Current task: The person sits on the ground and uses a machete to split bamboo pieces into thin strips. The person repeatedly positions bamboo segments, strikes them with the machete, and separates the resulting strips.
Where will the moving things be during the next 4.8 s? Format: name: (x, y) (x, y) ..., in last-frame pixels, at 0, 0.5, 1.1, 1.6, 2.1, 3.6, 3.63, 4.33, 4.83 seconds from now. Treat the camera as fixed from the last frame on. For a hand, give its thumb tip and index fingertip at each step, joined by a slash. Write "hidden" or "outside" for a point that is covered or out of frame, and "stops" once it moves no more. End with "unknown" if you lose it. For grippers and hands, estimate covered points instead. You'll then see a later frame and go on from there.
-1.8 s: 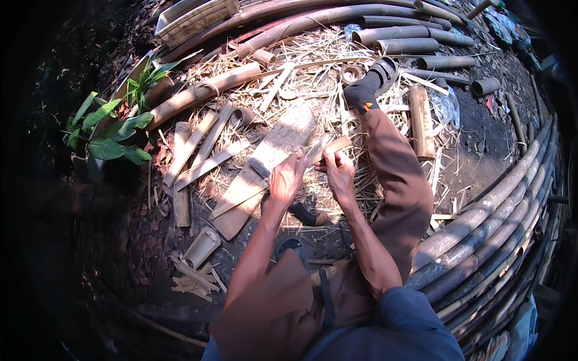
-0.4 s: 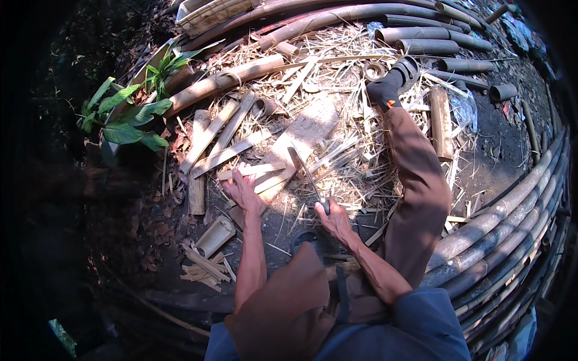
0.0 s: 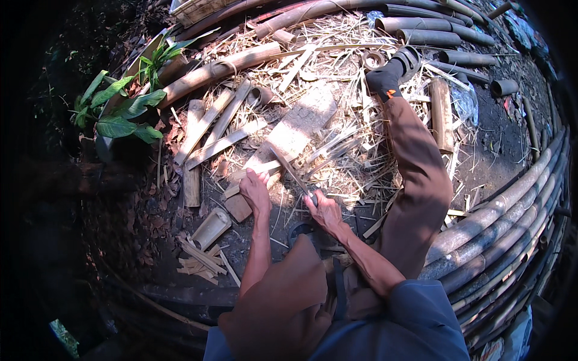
machete with black handle: (294, 176) (299, 177) (310, 172) (272, 187) (278, 193) (314, 146) (315, 148) (298, 168) (298, 168)
flat pale bamboo strip: (257, 171) (266, 161) (278, 149) (257, 156) (265, 169) (267, 195) (267, 194) (289, 207) (276, 190)
left hand: (248, 170)/(259, 172) (265, 162)/(270, 167) (285, 148)/(282, 142) (263, 184)/(267, 174) (270, 191)/(277, 191) (273, 217)/(278, 203) (273, 216)/(278, 201) (293, 209)/(301, 209) (275, 194)/(285, 185)
right hand: (306, 200)/(314, 197) (312, 200)/(319, 200) (318, 196)/(324, 195) (308, 196)/(311, 185) (317, 206)/(324, 195) (330, 169)/(338, 169) (331, 170)/(339, 170) (292, 172)/(289, 174) (288, 212)/(288, 202)

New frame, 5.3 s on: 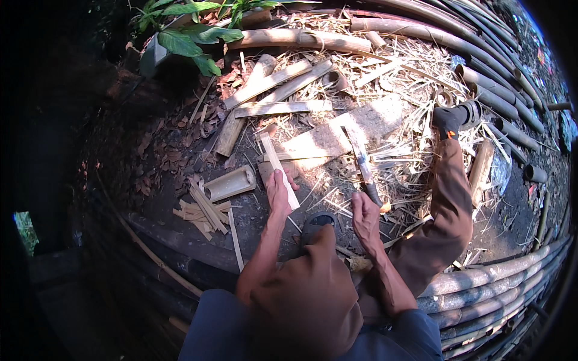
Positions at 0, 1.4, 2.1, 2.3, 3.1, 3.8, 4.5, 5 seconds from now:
machete with black handle: (362, 164) (365, 168) (360, 164) (350, 163) (371, 129) (355, 128) (356, 129) (349, 115)
flat pale bamboo strip: (280, 171) (206, 207) stops
bamboo slat: (300, 155) (303, 165) (337, 141) (334, 136) (339, 139) (342, 145) (346, 143) (345, 140)
left hand: (273, 170)/(284, 170) (277, 161)/(263, 158) (298, 139)/(297, 138) (304, 132)/(305, 133) (338, 148)/(338, 144) (343, 152)/(347, 144) (339, 154)/(348, 145) (339, 149)/(353, 130)
right hand: (356, 194)/(358, 206) (358, 195)/(365, 190) (345, 189)/(349, 191) (342, 190)/(346, 195) (366, 167)/(358, 165) (362, 159)/(348, 173) (363, 158)/(349, 172) (357, 160)/(354, 148)

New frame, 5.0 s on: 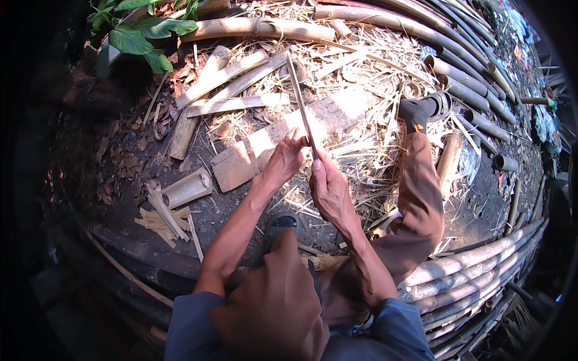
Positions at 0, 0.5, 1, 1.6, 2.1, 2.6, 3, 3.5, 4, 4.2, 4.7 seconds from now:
machete with black handle: (304, 119) (307, 118) (293, 111) (294, 125) (279, 108) (280, 140) (284, 154) (266, 139) (293, 150) (288, 151) (291, 157)
bamboo slat: (303, 142) (288, 142) (247, 153) (313, 139) (333, 132) (329, 152) (339, 150) (331, 150) (345, 149) (338, 145) (258, 148)
left hand: (298, 149)/(313, 128) (299, 159)/(304, 136) (274, 192)/(265, 175) (279, 193)/(279, 185) (262, 191)/(263, 189) (265, 128)/(268, 145) (271, 135)/(272, 148) (264, 136)/(261, 142) (270, 129)/(270, 138) (270, 128)/(271, 139) (197, 145)/(200, 152)
right hand: (316, 164)/(313, 149) (315, 163)/(314, 146) (309, 156)/(307, 137) (305, 157)/(311, 140) (297, 159)/(303, 140) (284, 174)/(303, 157) (288, 180)/(291, 179) (285, 175)/(285, 175) (300, 169)/(301, 176) (293, 171)/(293, 179) (295, 180)/(297, 191)

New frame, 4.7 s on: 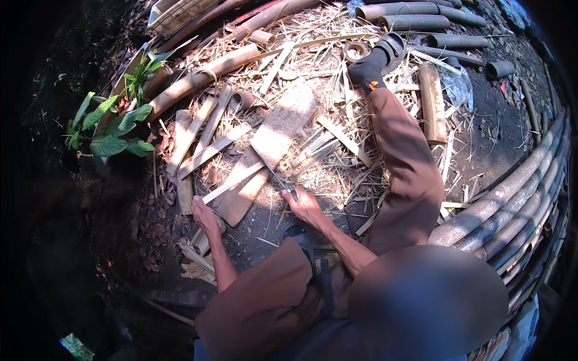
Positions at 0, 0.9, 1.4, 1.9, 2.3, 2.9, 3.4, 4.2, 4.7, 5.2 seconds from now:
machete with black handle: (275, 173) (314, 139) (309, 156) (291, 166) (275, 178) (281, 178) (281, 178) (253, 183) (275, 172) (285, 169)
bamboo slat: (233, 182) (257, 186) stops
thin bamboo strip: (344, 141) (306, 151) (283, 181) (243, 164) (241, 171) (243, 167) (252, 179) (242, 165) (239, 162) (244, 155)
left hand: (196, 198)/(203, 201) (289, 147)/(291, 142) (272, 168)/(274, 161) (220, 168)/(223, 162) (228, 170)/(237, 172) (233, 169)/(238, 169) (254, 179)/(260, 183) (221, 172)/(228, 170) (221, 168)/(232, 172) (225, 161)/(234, 161)
right hand: (285, 192)/(295, 199) (329, 177)/(339, 168) (305, 194)/(321, 187) (300, 197)/(313, 194) (286, 203)/(296, 200) (294, 203)/(301, 199) (299, 199)/(307, 198) (281, 201)/(290, 197) (292, 196)/(294, 187) (295, 190)/(301, 190)

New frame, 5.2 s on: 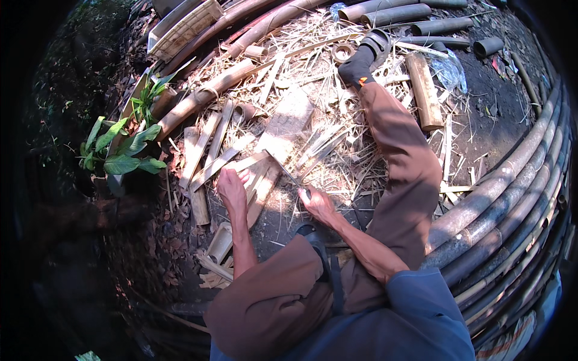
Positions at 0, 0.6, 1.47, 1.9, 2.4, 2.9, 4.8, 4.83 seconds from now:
machete with black handle: (288, 173) (263, 187) (284, 171) (281, 169) (280, 168) (288, 132) (299, 193) (297, 193)
thin bamboo strip: (247, 162) (251, 167) (247, 165) (242, 163) (220, 160) (259, 196) (224, 271) (224, 271)
left hand: (229, 169)/(237, 169) (230, 178)/(225, 169) (236, 169)/(239, 168) (226, 168)/(235, 172) (234, 161)/(232, 155) (255, 226)/(255, 213) (239, 232)/(227, 229) (244, 227)/(232, 222)
right hand: (299, 192)/(306, 192) (289, 201)/(299, 200) (303, 184)/(314, 188) (289, 192)/(297, 188) (297, 192)/(306, 187) (302, 166)/(312, 163) (318, 213)/(329, 209) (316, 214)/(325, 208)

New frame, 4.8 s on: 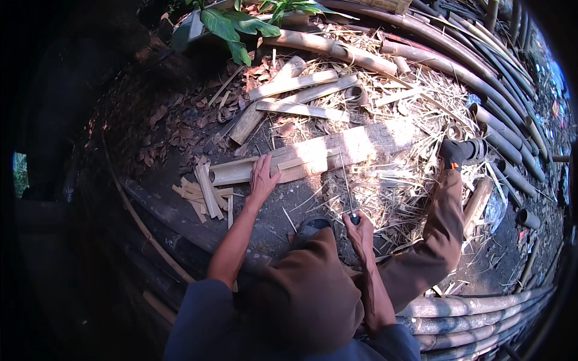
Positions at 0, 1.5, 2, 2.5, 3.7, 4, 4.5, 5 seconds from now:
machete with black handle: (348, 188) (387, 154) (379, 142) (381, 143) (385, 124) (394, 115) (361, 139) (347, 140)
bamboo slat: (308, 158) (340, 133) (361, 153) (365, 153) (373, 148) (372, 139) (358, 153) (340, 151)
left hand: (274, 170)/(268, 157) (347, 133)/(349, 129) (364, 156)/(365, 154) (367, 156)/(371, 150) (371, 158)/(375, 139) (346, 180)/(341, 159) (345, 175)/(343, 162) (354, 155)/(351, 137)
right hand: (348, 217)/(355, 218) (376, 185)/(385, 167) (384, 165)/(370, 181) (385, 166)/(372, 181) (381, 167)/(378, 157) (386, 162)/(388, 147) (361, 169)/(375, 156) (347, 171)/(362, 160)

